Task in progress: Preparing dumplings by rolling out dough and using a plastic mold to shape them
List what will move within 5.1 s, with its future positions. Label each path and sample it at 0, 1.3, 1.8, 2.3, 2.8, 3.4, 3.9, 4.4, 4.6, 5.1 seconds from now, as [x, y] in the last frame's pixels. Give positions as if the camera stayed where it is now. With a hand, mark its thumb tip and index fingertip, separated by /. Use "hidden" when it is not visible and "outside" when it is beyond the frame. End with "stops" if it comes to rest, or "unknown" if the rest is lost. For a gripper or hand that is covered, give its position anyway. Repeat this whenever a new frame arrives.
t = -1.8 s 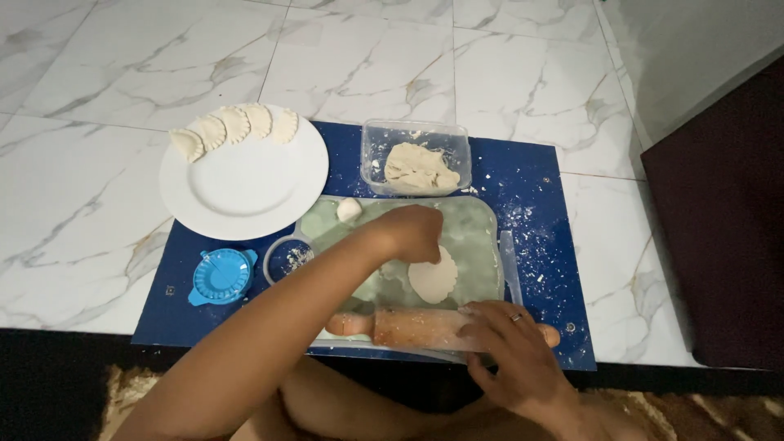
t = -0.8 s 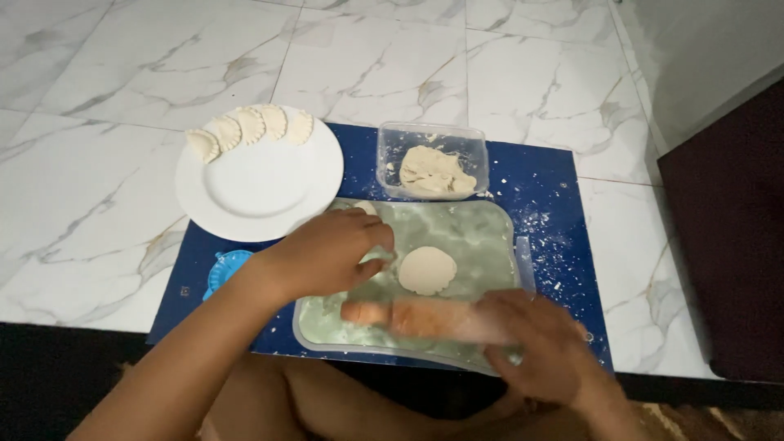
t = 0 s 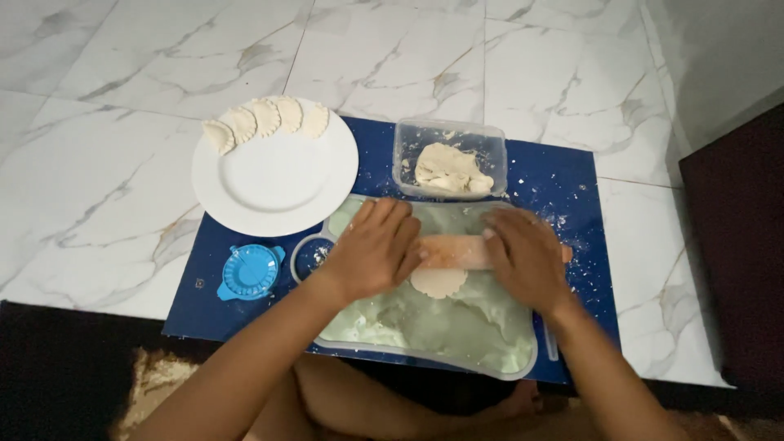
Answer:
wooden rolling pin: [459, 252] [486, 309] [585, 249] [572, 254] [572, 277] stops
blue plastic dumpling mold: [251, 271] [251, 271] [263, 268] [294, 225] [432, 194] [421, 198] [433, 222] [437, 250] stops
dumpling dough wrapper: [439, 277] [439, 277] [439, 277] [439, 277] [439, 277] [439, 284] [439, 293] [433, 277] [435, 274] [438, 272]
left hand: [422, 250]/[407, 239] [362, 309]/[358, 258] [252, 274]/[233, 262] [281, 243]/[290, 237] [414, 206]/[415, 194] [397, 209]/[405, 197] [406, 226]/[422, 213] [419, 260]/[439, 246] stops
right hand: [485, 233]/[483, 223] [506, 337]/[510, 308] [581, 283]/[603, 245] [563, 291]/[583, 251] [463, 264]/[447, 247] [450, 265]/[449, 259] [466, 286]/[452, 276] [456, 259]/[447, 249] [455, 256]/[445, 244] [452, 249]/[451, 242]

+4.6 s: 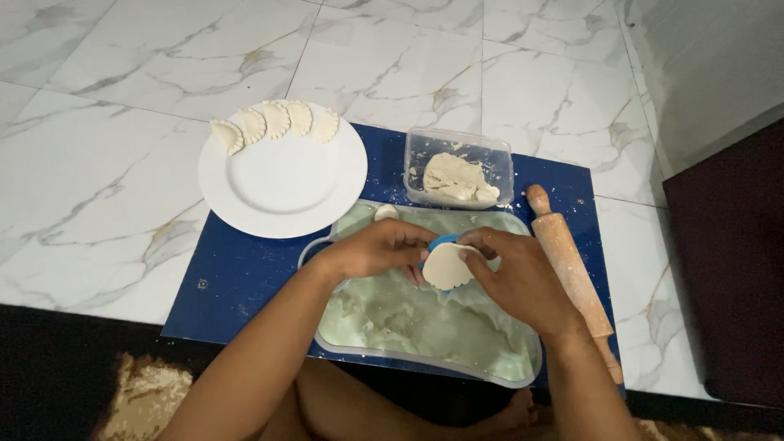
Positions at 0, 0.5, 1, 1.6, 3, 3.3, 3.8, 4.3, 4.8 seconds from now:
blue plastic dumpling mold: [443, 247] [444, 244] [441, 241] [436, 228] [441, 242] [440, 240] [444, 242] [450, 257] [448, 258]
dumpling dough wrapper: [448, 266] [451, 264] [448, 260] [455, 237] [450, 236] [447, 234] [452, 234] hidden hidden
left hand: [428, 256]/[444, 242] [427, 253]/[445, 242] [426, 251]/[445, 238] [421, 231]/[434, 214] [442, 254]/[432, 245] [441, 252]/[440, 242] [443, 257]/[444, 247] [452, 267]/[449, 255] [449, 268]/[451, 254]
right hand: [464, 251]/[455, 240] [462, 245]/[459, 238] [460, 241]/[463, 235] [464, 233]/[468, 218] [437, 261]/[447, 231] [435, 258]/[445, 232] [457, 247]/[464, 216] [463, 244]/[458, 234] [462, 244]/[463, 245]

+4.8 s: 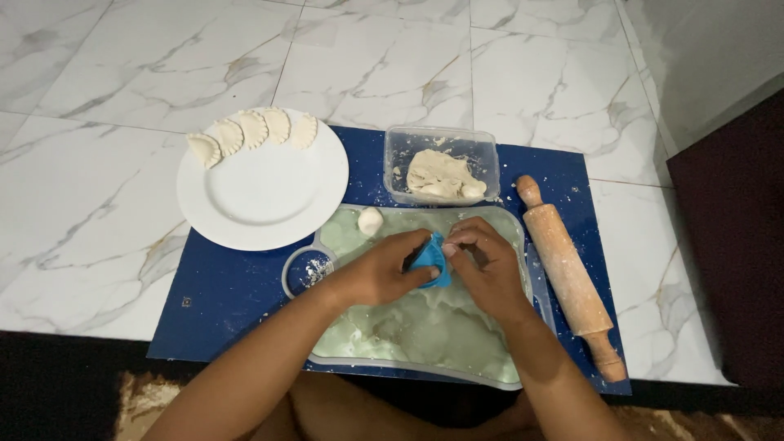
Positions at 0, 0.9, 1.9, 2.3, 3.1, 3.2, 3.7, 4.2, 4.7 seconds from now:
blue plastic dumpling mold: [430, 261] [426, 245] [401, 213] stops
scrap of excess dough: hidden [426, 278] [437, 272] [429, 269] [431, 267] [431, 268] [446, 263] stops
left hand: [434, 270]/[437, 255] [433, 259]/[430, 246] [413, 217]/[405, 200] [415, 222]/[403, 202] [416, 224]/[405, 204] stops
right hand: [447, 244]/[448, 245] [448, 244]/[438, 240] [440, 288]/[436, 245] [431, 262]/[427, 268] [437, 269]/[431, 266] [438, 266]/[434, 268] [442, 275]/[444, 247] [447, 269]/[440, 271] [439, 266]/[442, 250]

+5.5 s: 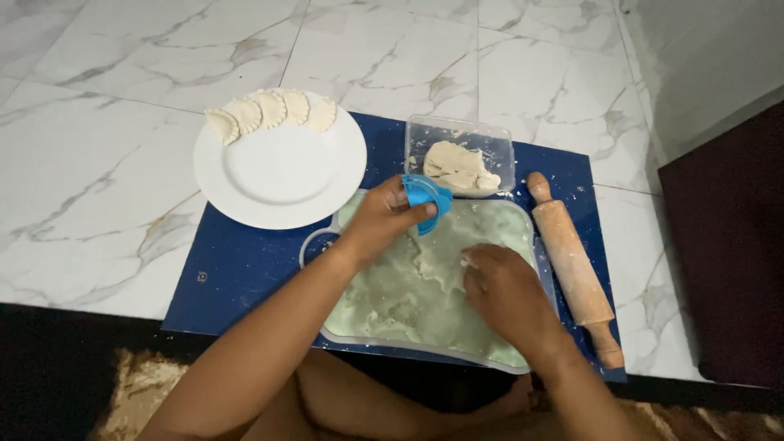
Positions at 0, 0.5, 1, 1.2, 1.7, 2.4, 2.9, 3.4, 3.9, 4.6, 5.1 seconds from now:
blue plastic dumpling mold: [428, 200] [427, 198] [429, 200] [427, 201] [426, 201] [426, 199] [395, 176] [379, 167] [430, 208] [435, 187] [435, 180]
scrap of excess dough: [466, 261] [467, 254] [468, 246] [461, 246] [461, 246] [464, 203] [461, 220] [466, 234] stops
left hand: [437, 209]/[427, 191] [437, 210]/[429, 191] [440, 211]/[430, 195] [439, 209]/[428, 197] [437, 209]/[425, 196] [440, 208]/[427, 190] [412, 177]/[396, 165] [397, 164]/[380, 160] [439, 222]/[437, 196] [420, 203]/[416, 202] [419, 199]/[418, 183]
right hand: [464, 272]/[461, 259] [462, 272]/[459, 260] [470, 260]/[465, 240] [459, 252]/[458, 251] [463, 250]/[460, 247] [470, 209]/[467, 208] [467, 224]/[459, 221] [474, 238]/[466, 235] [453, 216]/[451, 203] [456, 205]/[459, 188] [460, 203]/[461, 191]

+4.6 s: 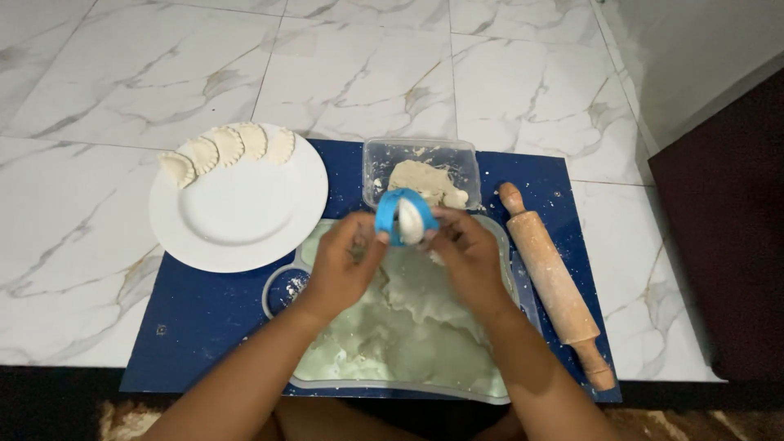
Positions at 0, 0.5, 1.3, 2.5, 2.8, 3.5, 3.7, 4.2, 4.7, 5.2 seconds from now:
blue plastic dumpling mold: [404, 216] [403, 208] [394, 214] [412, 218] [410, 248] [399, 271] stops
dumpling dough wrapper: [410, 220] [413, 218] [399, 230] [379, 218] [366, 206] [402, 233] [405, 237] [403, 242] [399, 239] [398, 237]
left hand: [389, 235]/[385, 233] [386, 231]/[382, 216] [400, 240]/[386, 225] [382, 226]/[370, 213] [366, 213]/[358, 204] [405, 242]/[402, 221] [410, 247]/[409, 227] [409, 248]/[407, 235] [405, 241]/[403, 232] [400, 241]/[397, 232]
right hand: [429, 231]/[431, 213] [433, 228]/[434, 215] [415, 239]/[419, 225] [439, 225]/[438, 205] [437, 226]/[430, 221] [424, 232]/[416, 222] [420, 237]/[418, 233] [419, 233]/[411, 233] [417, 241]/[416, 233] [417, 245]/[419, 236]

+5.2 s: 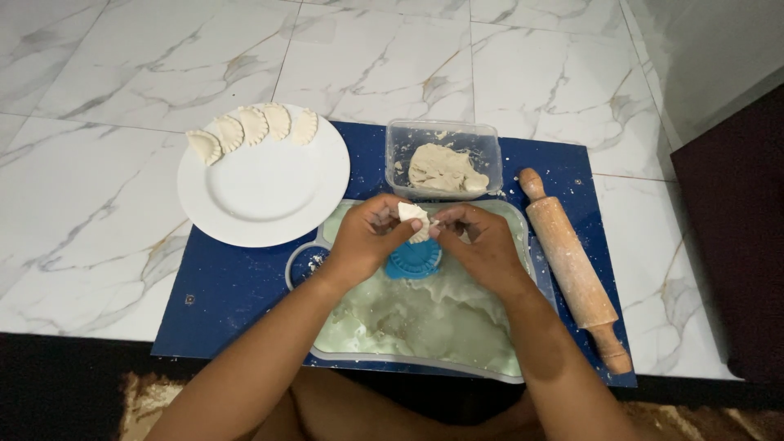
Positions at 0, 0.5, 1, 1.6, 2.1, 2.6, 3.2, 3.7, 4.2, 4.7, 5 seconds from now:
dumpling dough wrapper: [414, 222] [412, 220] [404, 210] stops
scrap of excess dough: [459, 244] [459, 244] [459, 244] [459, 244] [461, 246] [461, 239] [458, 239] [461, 236] [448, 228] hidden hidden
left hand: [416, 225]/[413, 217] [415, 223]/[411, 213] [410, 211]/[404, 201] [405, 202]/[397, 198] [404, 204]/[398, 195] [405, 207]/[400, 198] [404, 205]/[398, 196] [405, 205]/[396, 205] [405, 207]/[398, 202] stops
right hand: [432, 230]/[435, 221] [432, 231]/[433, 222] [439, 228]/[438, 219] [477, 234]/[468, 226] [465, 246]/[458, 243] [463, 244]/[453, 227] [468, 242]/[455, 240] [474, 240]/[464, 239] [457, 232]/[448, 233] [462, 240]/[459, 241] [466, 236]/[461, 239]

